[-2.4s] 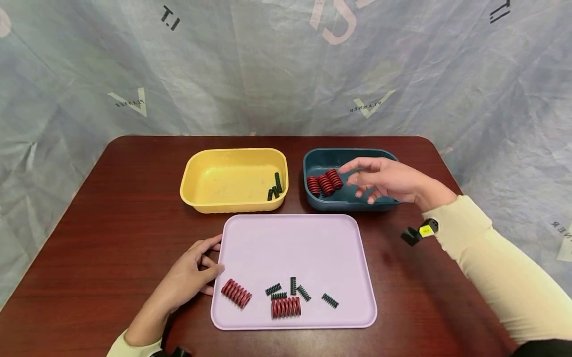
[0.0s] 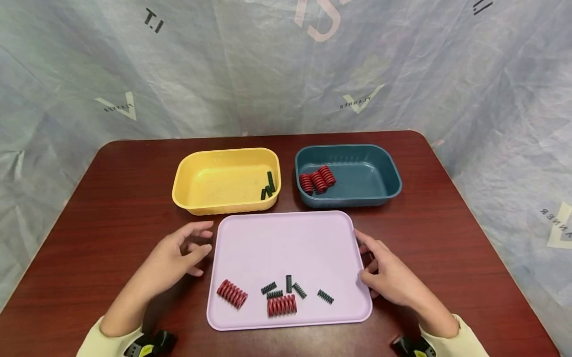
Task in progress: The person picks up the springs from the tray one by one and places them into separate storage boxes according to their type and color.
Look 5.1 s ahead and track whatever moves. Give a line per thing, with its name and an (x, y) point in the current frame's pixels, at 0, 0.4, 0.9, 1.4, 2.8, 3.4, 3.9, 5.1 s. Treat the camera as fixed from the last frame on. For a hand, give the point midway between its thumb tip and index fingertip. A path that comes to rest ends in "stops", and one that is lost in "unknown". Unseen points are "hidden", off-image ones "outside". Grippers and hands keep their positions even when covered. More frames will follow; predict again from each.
small green spring: (289, 284) (289, 284) (289, 284) (288, 281) (247, 186) (239, 169) (238, 188) hidden
left hand: (216, 237) (275, 253) (292, 262) (289, 261) (246, 176) (240, 161) (244, 179) (280, 208)

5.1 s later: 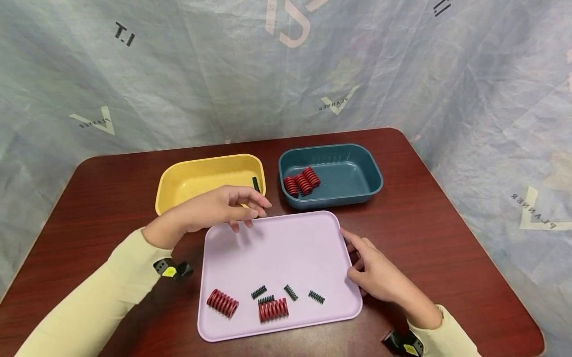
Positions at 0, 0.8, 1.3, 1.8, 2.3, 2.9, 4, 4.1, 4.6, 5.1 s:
small green spring: (290, 293) (290, 293) (293, 292) (286, 276) (284, 264) (263, 220) (219, 179) stops
left hand: (264, 211) (293, 264) (298, 277) (288, 273) (286, 257) (264, 214) (221, 177) stops

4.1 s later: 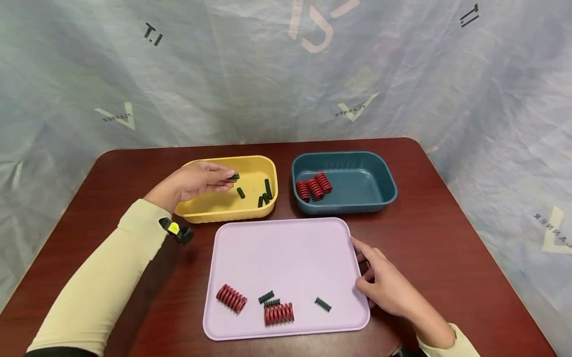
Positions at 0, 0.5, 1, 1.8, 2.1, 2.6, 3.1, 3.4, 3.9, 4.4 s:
small green spring: (232, 178) (232, 176) (231, 178) (197, 183) stops
small green spring: (266, 297) (266, 297) (266, 297) (266, 297) (266, 297) (266, 297) (266, 297) (266, 297) (270, 272) (266, 250)
large red spring: (231, 298) (231, 298) (231, 298) (231, 298) (231, 298) (231, 298) (226, 304) (218, 314) (222, 298) (222, 298)
left hand: (234, 175) (235, 174) (235, 177) (231, 176) (239, 183) (271, 248) (279, 277) (278, 280) (275, 270) (273, 251)

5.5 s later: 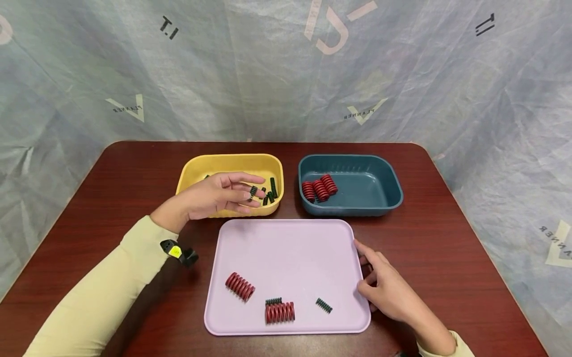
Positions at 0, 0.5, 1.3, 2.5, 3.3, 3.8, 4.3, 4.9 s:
small green spring: (253, 191) (244, 173) (240, 172) (270, 183) stops
left hand: (257, 189) (248, 172) (244, 169) (237, 164) (248, 209) (238, 227) (263, 247) (301, 266)

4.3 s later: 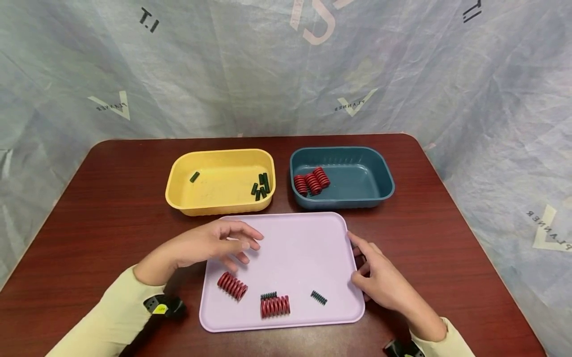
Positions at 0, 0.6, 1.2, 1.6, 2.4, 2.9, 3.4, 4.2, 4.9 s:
small green spring: (319, 297) (319, 297) (319, 297) (320, 300) (314, 294) (302, 264) (289, 234) (242, 182) (226, 162)
left hand: (255, 244) (293, 261) (323, 273) (328, 280) (323, 281) (307, 263) (296, 232) (251, 175) (234, 155)

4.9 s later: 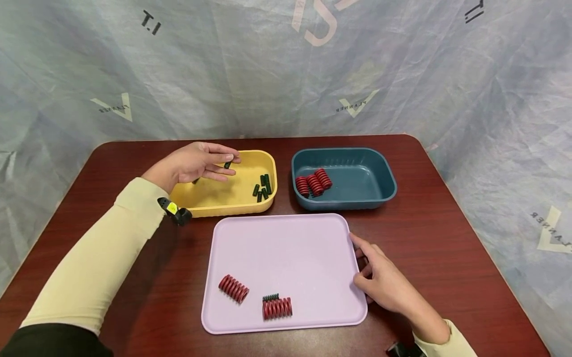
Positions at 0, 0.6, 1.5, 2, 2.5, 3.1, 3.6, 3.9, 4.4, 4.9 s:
small green spring: (228, 164) (229, 174) (252, 190) stops
small green spring: (270, 297) (270, 297) (270, 297) (270, 297) (270, 297) (270, 297) (273, 298) (273, 301) (272, 292) (266, 231)
large red spring: (233, 289) (233, 289) (233, 289) (233, 289) (233, 289) (233, 289) (224, 304) (222, 306) (235, 300) (235, 300)
left hand: (236, 157) (236, 167) (235, 167) (238, 175) (247, 216) (280, 260) (287, 275) (287, 280) (283, 279) (272, 233)

